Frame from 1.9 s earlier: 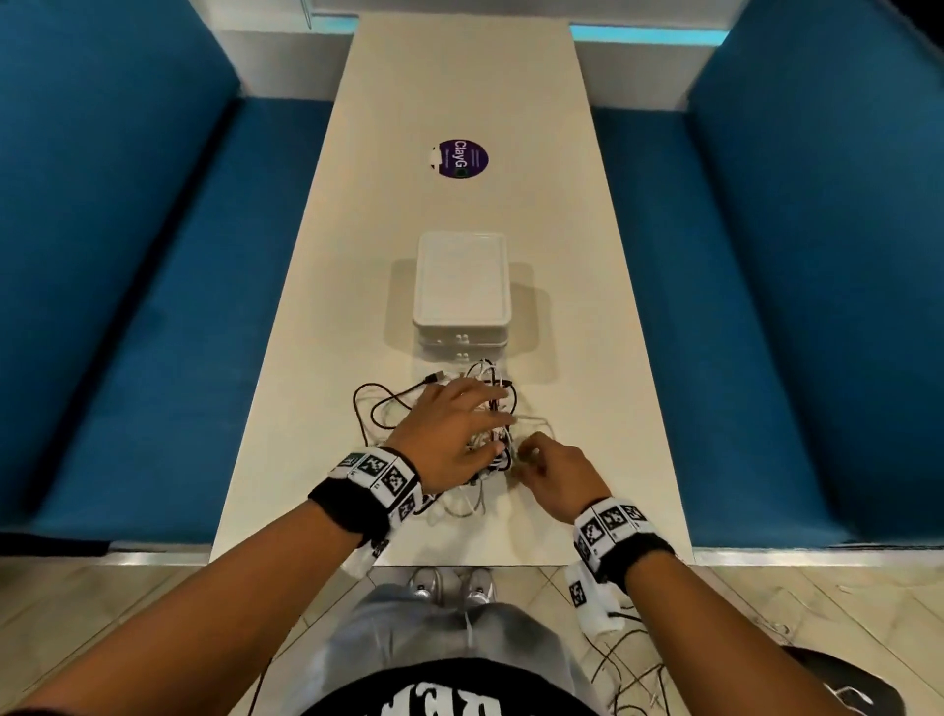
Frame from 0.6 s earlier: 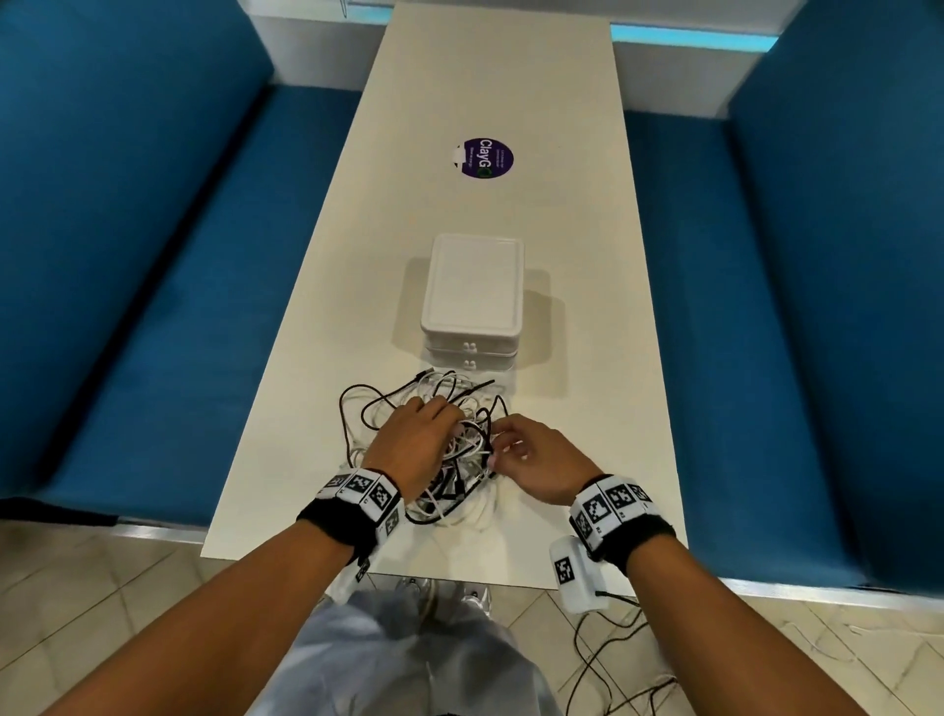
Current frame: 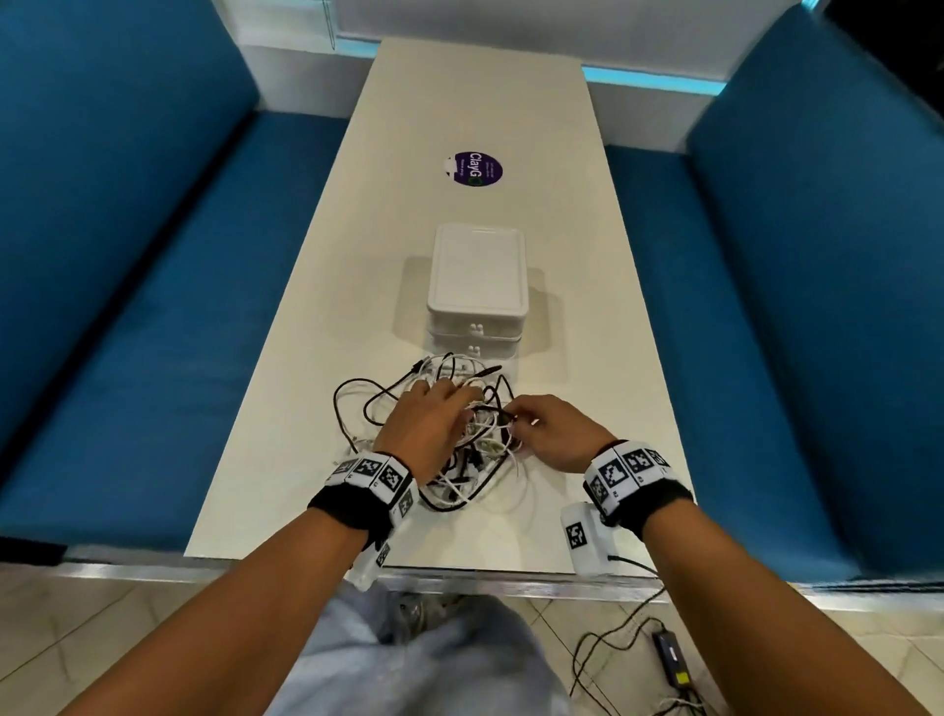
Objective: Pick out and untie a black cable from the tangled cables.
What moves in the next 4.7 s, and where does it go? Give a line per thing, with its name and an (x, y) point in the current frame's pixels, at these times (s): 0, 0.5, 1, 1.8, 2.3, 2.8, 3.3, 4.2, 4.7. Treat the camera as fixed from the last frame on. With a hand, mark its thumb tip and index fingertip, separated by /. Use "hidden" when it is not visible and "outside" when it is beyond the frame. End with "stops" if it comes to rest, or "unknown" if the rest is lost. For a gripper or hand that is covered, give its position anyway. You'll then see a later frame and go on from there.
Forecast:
tangled black and white cables: (457, 430) (455, 440) (456, 442) (428, 447) (429, 448) (429, 446) (416, 439) (421, 445) (423, 448)
black cable: (500, 412) (502, 406) (518, 410) (543, 402) (513, 403) (506, 406) (522, 429) (499, 415) (508, 423)
left hand: (466, 411)/(479, 391) (463, 431)/(471, 417) (506, 421)/(493, 416) (448, 435)/(465, 416) (498, 430)/(491, 422) (487, 447)/(481, 436) (464, 437)/(461, 427) (469, 442)/(473, 421) (482, 435)/(472, 435)
right hand: (512, 426)/(496, 425) (508, 400)/(504, 407) (533, 417)/(529, 421) (590, 395)/(592, 406) (504, 395)/(511, 415) (500, 409)/(501, 422) (548, 439)/(560, 424) (492, 436)/(488, 431) (496, 442)/(497, 448)

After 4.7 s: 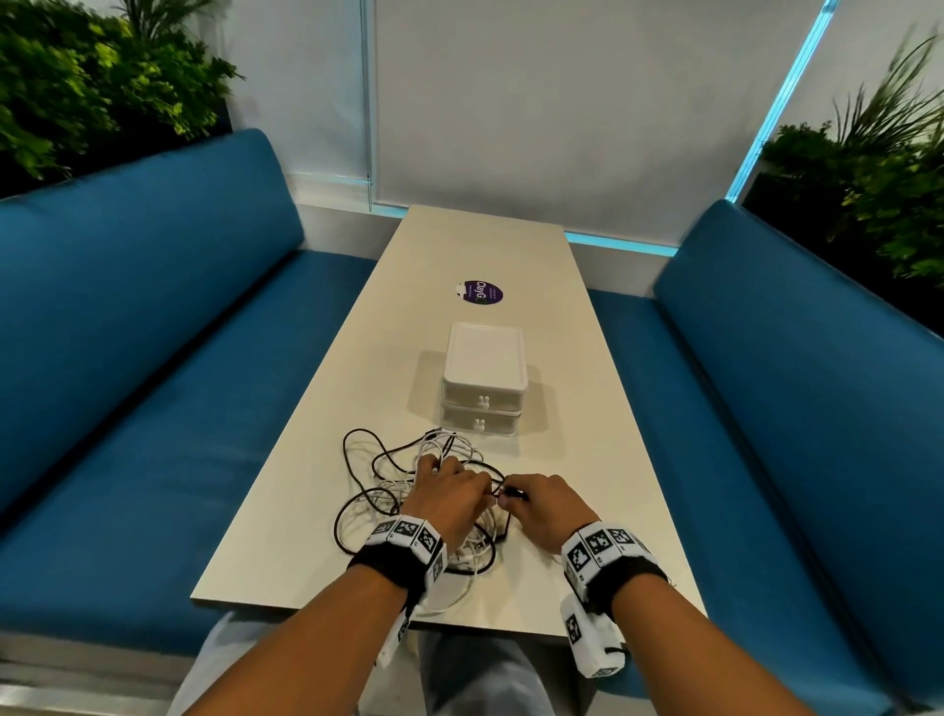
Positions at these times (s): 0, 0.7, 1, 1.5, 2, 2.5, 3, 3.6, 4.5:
tangled black and white cables: (432, 502) (433, 503) (429, 504) (433, 491) (440, 486) (446, 491) (438, 483) (430, 483) (446, 477)
black cable: (509, 492) (502, 480) (499, 477) (513, 487) (509, 478) (518, 488) (533, 485) (494, 479) (505, 469)
left hand: (487, 490)/(477, 493) (479, 493)/(472, 490) (459, 490)/(477, 478) (478, 494)/(467, 489) (469, 492)/(478, 486) (482, 497)/(494, 489) (476, 484)/(475, 486) (466, 497)/(474, 476) (491, 485)/(487, 469)
right hand: (500, 498)/(500, 506) (509, 484)/(498, 477) (495, 483)/(494, 490) (527, 484)/(524, 486) (499, 481)/(512, 482) (514, 486)/(531, 500) (554, 482)/(567, 500) (489, 483)/(499, 485) (498, 475)/(504, 474)

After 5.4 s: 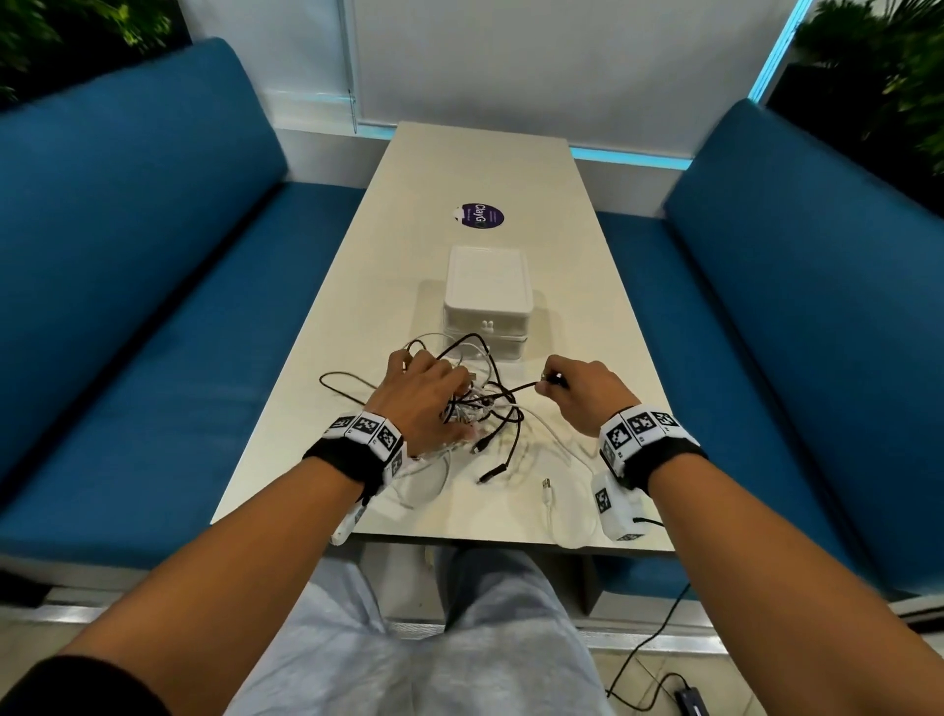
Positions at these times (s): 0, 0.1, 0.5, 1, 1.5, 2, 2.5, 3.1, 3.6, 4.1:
black cable: (527, 385) (533, 372) (526, 381) (524, 399) (540, 395) (511, 385) stops
left hand: (476, 430)/(462, 387) (447, 427)/(459, 378) (502, 392)/(497, 372) (492, 417)/(482, 418) (502, 407)/(492, 391) (477, 389)/(472, 392) (470, 413)/(465, 387) (471, 414)/(469, 405) (465, 414)/(468, 402) (453, 393)/(453, 385)
right hand: (539, 383)/(551, 389) (548, 371)/(560, 378) (529, 384)/(525, 389) (527, 389)/(551, 402) (552, 382)/(567, 393) (487, 386)/(503, 395) (492, 381)/(512, 393) (489, 392)/(506, 395) (491, 397)/(491, 390) (494, 389)/(497, 393)

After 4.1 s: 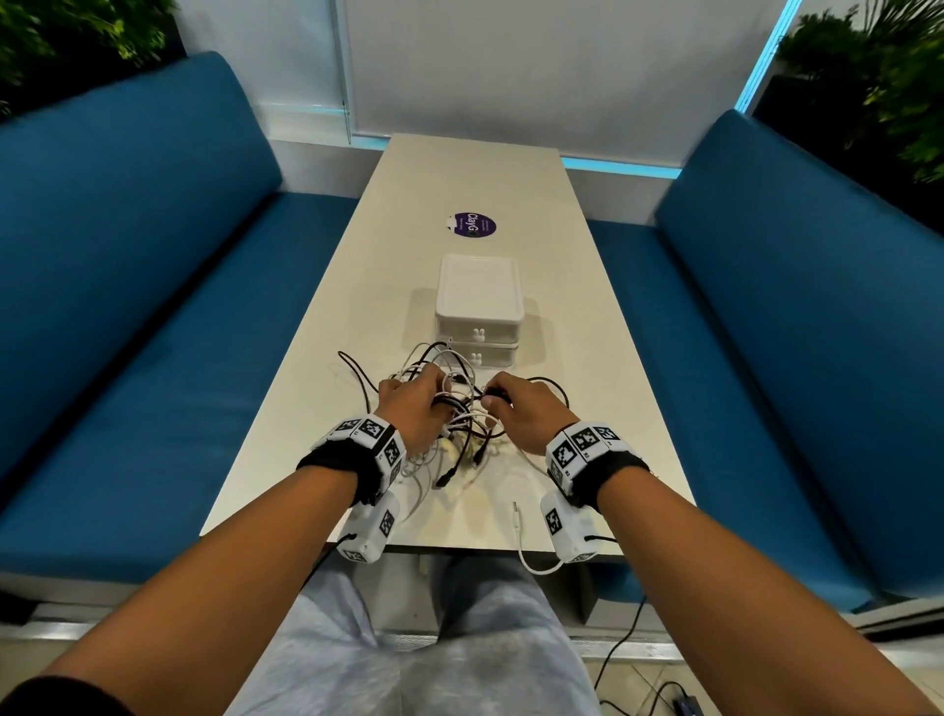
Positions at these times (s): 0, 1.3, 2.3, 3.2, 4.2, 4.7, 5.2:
left hand: (445, 401)/(445, 393) (433, 412)/(439, 400) (432, 426)/(429, 399) (425, 411)/(414, 396) (413, 379)/(400, 402) (419, 345)/(390, 367) (412, 365)/(387, 394)
right hand: (486, 397)/(488, 400) (511, 377)/(515, 383) (507, 395)/(518, 399) (506, 401)/(517, 405) (508, 399)/(520, 402) (511, 401)/(522, 405) (519, 408)/(529, 410)

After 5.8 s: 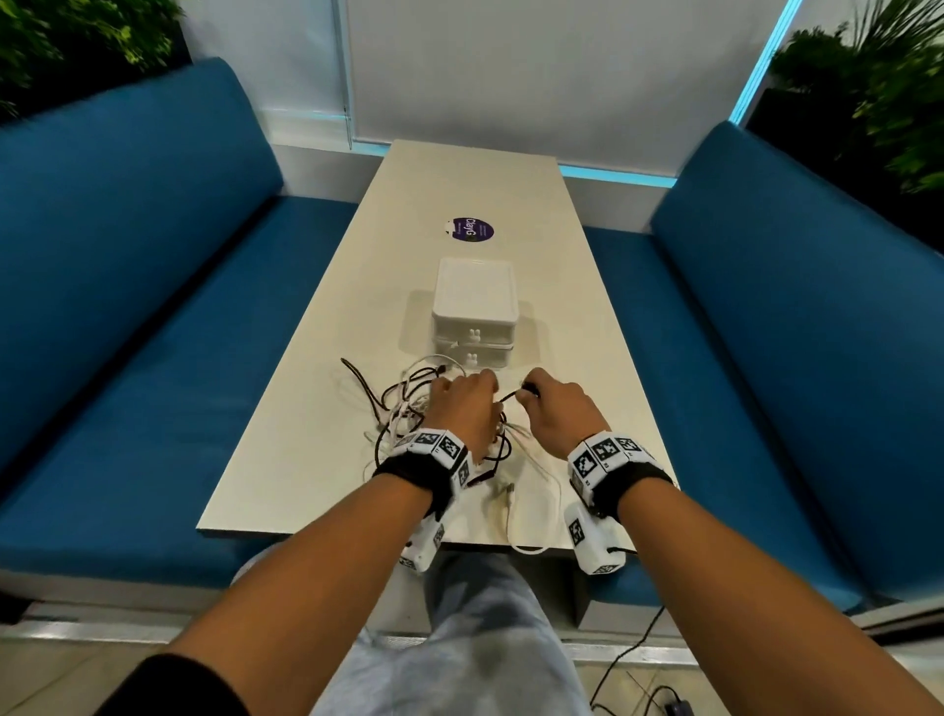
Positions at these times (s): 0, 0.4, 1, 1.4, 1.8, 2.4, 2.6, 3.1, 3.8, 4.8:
tangled black and white cables: (440, 419) (441, 414) (430, 417) (423, 418) (424, 412) (421, 411) (418, 412) (412, 410) (417, 410) (427, 409)
black cable: (516, 393) (549, 386) (539, 395) (521, 406) (542, 404) (563, 413) (560, 407) (542, 400) (549, 390) (536, 383)
left hand: (495, 396)/(494, 390) (484, 417)/(508, 398) (496, 413)/(489, 419) (475, 421)/(482, 417) (483, 420)/(470, 422) (472, 426)/(469, 433) (479, 426)/(471, 426) (465, 410)/(448, 421) (467, 411)/(465, 410) (470, 417)/(469, 392)
right hand: (522, 391)/(527, 394) (570, 378)/(572, 384) (551, 379)/(551, 386) (505, 410)/(508, 420) (564, 392)/(570, 400) (493, 418)/(492, 424) (495, 416)/(499, 427) (553, 393)/(549, 407) (482, 408)/(491, 419) (547, 384)/(548, 385)

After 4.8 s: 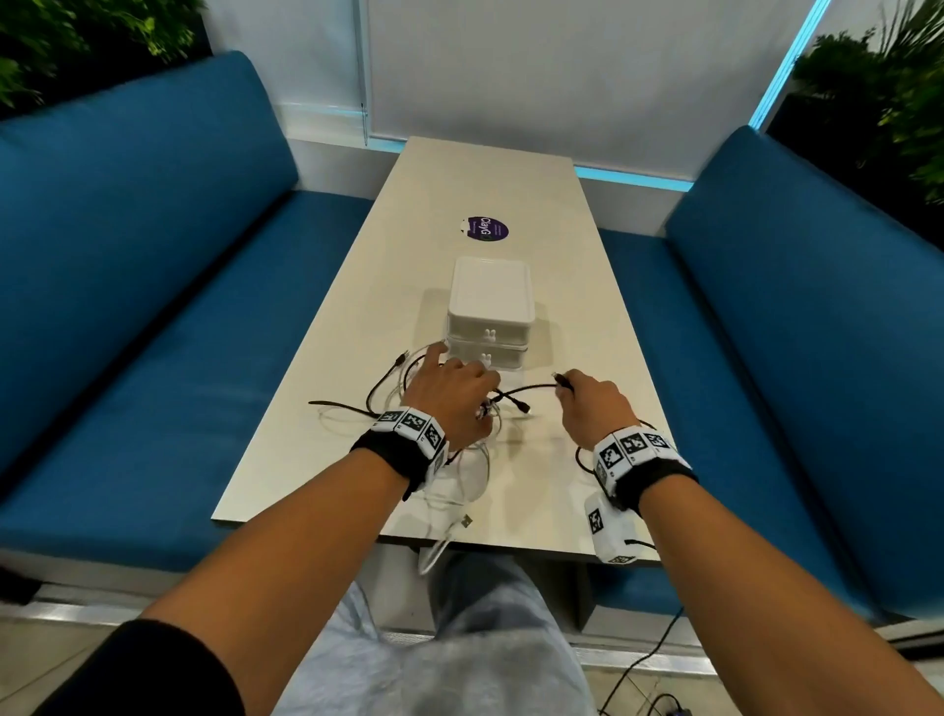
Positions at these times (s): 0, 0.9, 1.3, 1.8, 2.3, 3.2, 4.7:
black cable: (550, 385) (565, 402) (531, 389) (550, 412) (571, 392) (563, 403) (570, 405)
left hand: (484, 417)/(483, 392) (469, 415)/(475, 397) (446, 410)/(455, 385) (499, 425)/(492, 419) (489, 432)/(491, 432) (486, 432)/(483, 407) (473, 438)/(469, 414)
right hand: (562, 386)/(562, 388) (501, 407)/(506, 407) (540, 388)/(540, 386) (563, 410)/(566, 410) (510, 409)/(508, 409) (569, 402)/(580, 414) (586, 402)/(590, 411)

